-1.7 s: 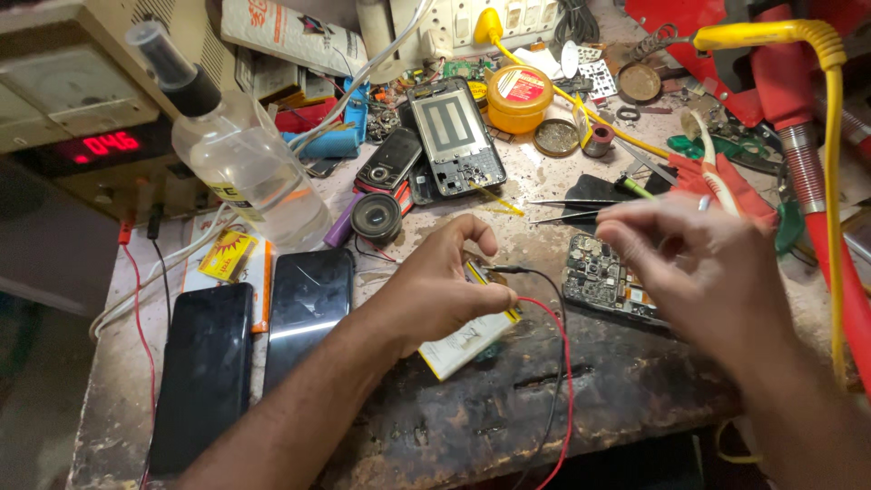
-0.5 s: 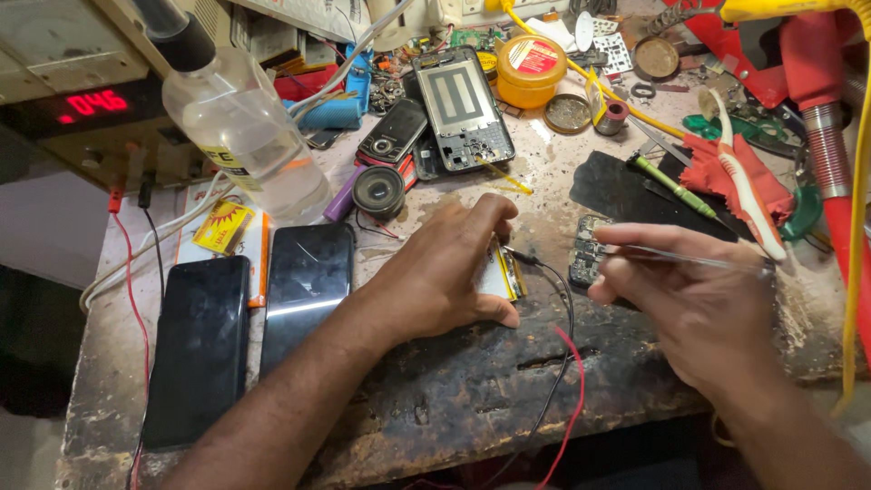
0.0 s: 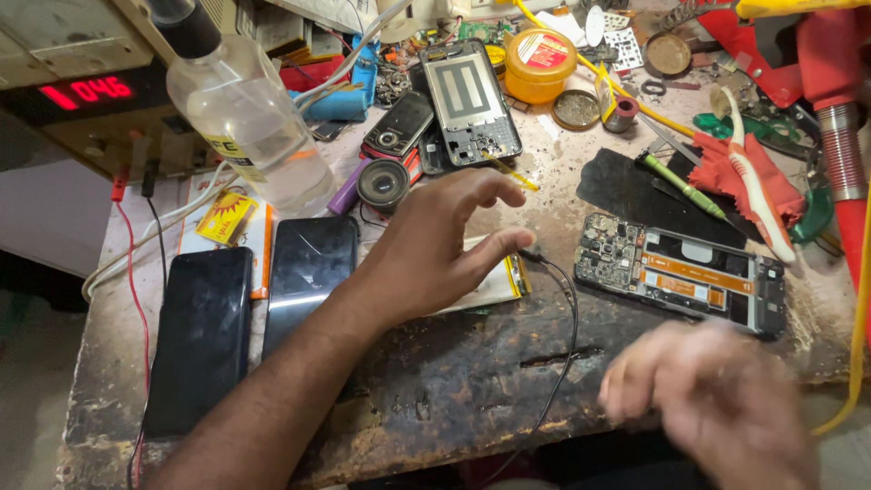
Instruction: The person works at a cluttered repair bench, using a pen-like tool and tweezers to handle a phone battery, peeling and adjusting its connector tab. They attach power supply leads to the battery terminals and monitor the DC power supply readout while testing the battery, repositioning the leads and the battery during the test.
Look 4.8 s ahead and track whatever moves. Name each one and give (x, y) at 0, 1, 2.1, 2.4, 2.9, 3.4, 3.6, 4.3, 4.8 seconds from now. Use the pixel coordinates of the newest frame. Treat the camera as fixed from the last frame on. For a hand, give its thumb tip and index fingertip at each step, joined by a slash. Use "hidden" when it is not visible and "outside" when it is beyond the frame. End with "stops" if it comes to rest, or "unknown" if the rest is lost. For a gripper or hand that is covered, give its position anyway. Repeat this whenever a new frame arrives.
black metal tweezers: hidden hidden (787, 389) (746, 351) (679, 287) (673, 278) (652, 280) (630, 281) (621, 275)
red power supply lead: (144, 347) (144, 347) (676, 428) (683, 450) (644, 401) (631, 391) (628, 392) (636, 397) (631, 402)
left hand: (536, 242)/(517, 202) (523, 209)/(515, 199) (570, 280)/(577, 274) (588, 285)/(589, 247) (562, 260)/(556, 262) (548, 253)/(551, 234) (538, 268)/(536, 249) (549, 260)/(548, 248) (537, 260)/(526, 246)
right hand: (662, 391)/(659, 394) (487, 462)/(484, 461) (683, 354)/(685, 326) (602, 321)/(620, 270) (599, 273)/(597, 259) (590, 269)/(588, 256) (584, 275)/(584, 262) (586, 272)/(587, 261) (573, 272)/(578, 259)

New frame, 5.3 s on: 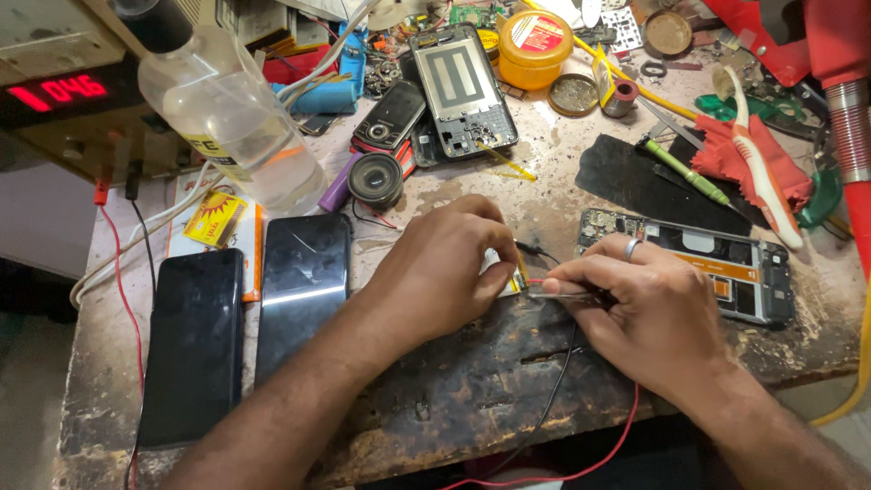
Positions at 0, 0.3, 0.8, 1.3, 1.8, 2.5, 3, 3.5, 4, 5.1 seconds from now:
white phone battery with yellow edge: (498, 271) (499, 270) (494, 260) (489, 262) (493, 259) (491, 252) stops
black metal tweezers: (578, 295) (567, 289) (566, 287) (561, 288) (552, 286) (545, 281) (544, 280) (541, 280) (681, 250) (611, 233)
red power supply lead: (631, 415) (622, 413) (611, 409) (609, 412) (608, 412) (602, 414) (601, 409) (601, 405) (579, 379) (582, 387)
left hand: (507, 274)/(511, 266) (506, 275)/(513, 265) (507, 273)/(510, 243) (507, 268)/(498, 260) (508, 266)/(503, 260) (507, 271)/(507, 257) (516, 271)/(505, 250) (516, 269)/(497, 244) (508, 266)/(500, 237) (509, 262)/(500, 232)
right hand: (563, 292)/(557, 278) (549, 283)/(555, 278) (549, 286)/(546, 268) (541, 284)/(551, 273) (537, 281)/(552, 273) (534, 280)/(548, 271) (526, 278)/(542, 269) (530, 280)/(540, 267) (619, 219)/(595, 224) (549, 256)/(565, 244)

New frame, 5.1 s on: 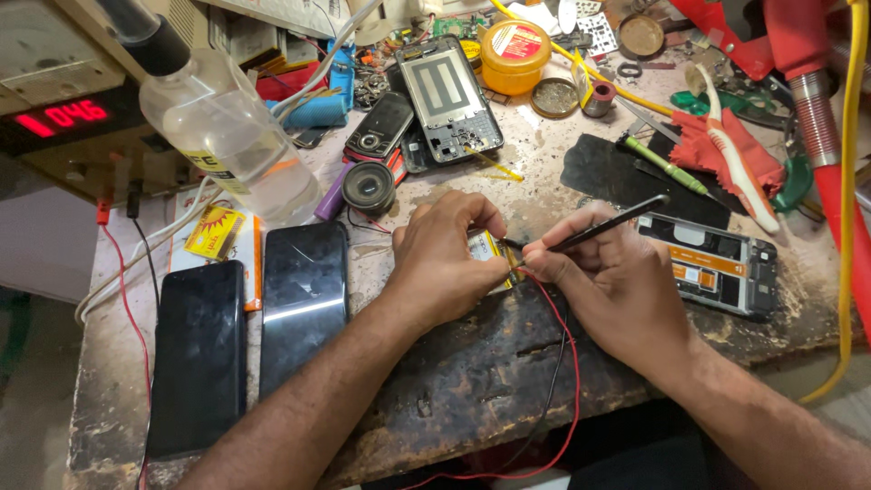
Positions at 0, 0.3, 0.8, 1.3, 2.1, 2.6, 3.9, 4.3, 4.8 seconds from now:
black metal tweezers: (596, 230) (596, 226) (596, 225) (584, 250) (594, 227) (589, 231) (616, 224) (630, 214) (641, 216)
red power supply lead: (577, 381) (578, 382) (577, 381) (576, 385) (575, 381) (576, 384) (559, 349) stops
left hand: (501, 264)/(491, 234) (500, 263)/(491, 234) (500, 263)/(492, 233) (506, 261)/(491, 233) (505, 264)/(493, 232) (502, 264)/(493, 233) (499, 263)/(494, 229) (491, 307)/(489, 197) (476, 289)/(484, 190)
right hand: (539, 255)/(553, 243) (537, 251)/(553, 242) (536, 251)/(551, 241) (523, 262)/(536, 249) (533, 258)/(545, 248) (530, 258)/(546, 249) (546, 247)/(566, 223) (560, 228)/(583, 205) (566, 230)/(589, 204)

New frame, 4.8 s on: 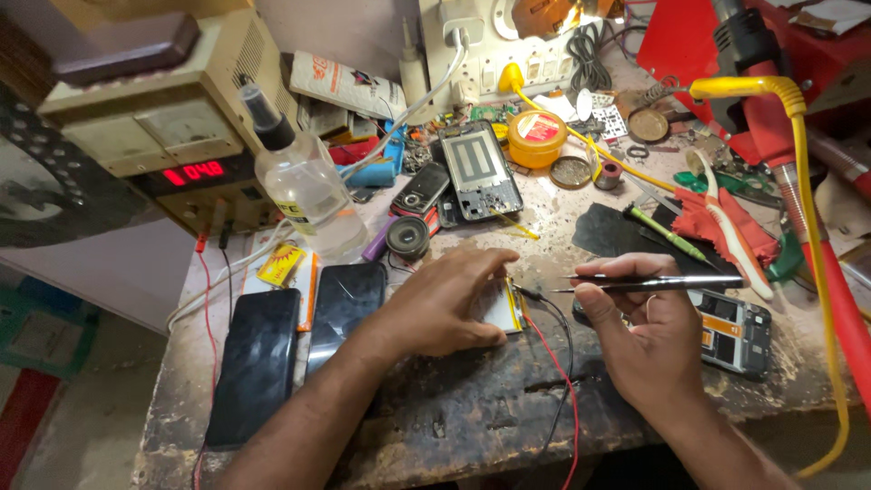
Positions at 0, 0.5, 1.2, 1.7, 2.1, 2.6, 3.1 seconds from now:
white phone battery with yellow edge: (498, 308) (482, 294) (479, 291) (479, 292) (478, 289) (458, 284) (458, 284)
black metal tweezers: (653, 283) (647, 282) (519, 274) (521, 279) (504, 308) (530, 298) (626, 297)
red power supply lead: (572, 395) (572, 395) (556, 396) (548, 392) stops
black power supply lead: (570, 362) (570, 362) (556, 368) (559, 368) (559, 382) (547, 392) (546, 344)
left hand: (500, 340)/(512, 252) (471, 323)/(500, 238) (480, 330)/(496, 222) (480, 326)/(492, 213) (481, 328)/(493, 217) (474, 344)/(505, 229) (230, 232)/(206, 226)
right hand: (584, 292)/(606, 270) (580, 292)/(596, 269) (520, 291)/(534, 275) (520, 298)/(522, 273) (524, 319)/(500, 296) (542, 314)/(527, 287) (597, 305)/(588, 283)

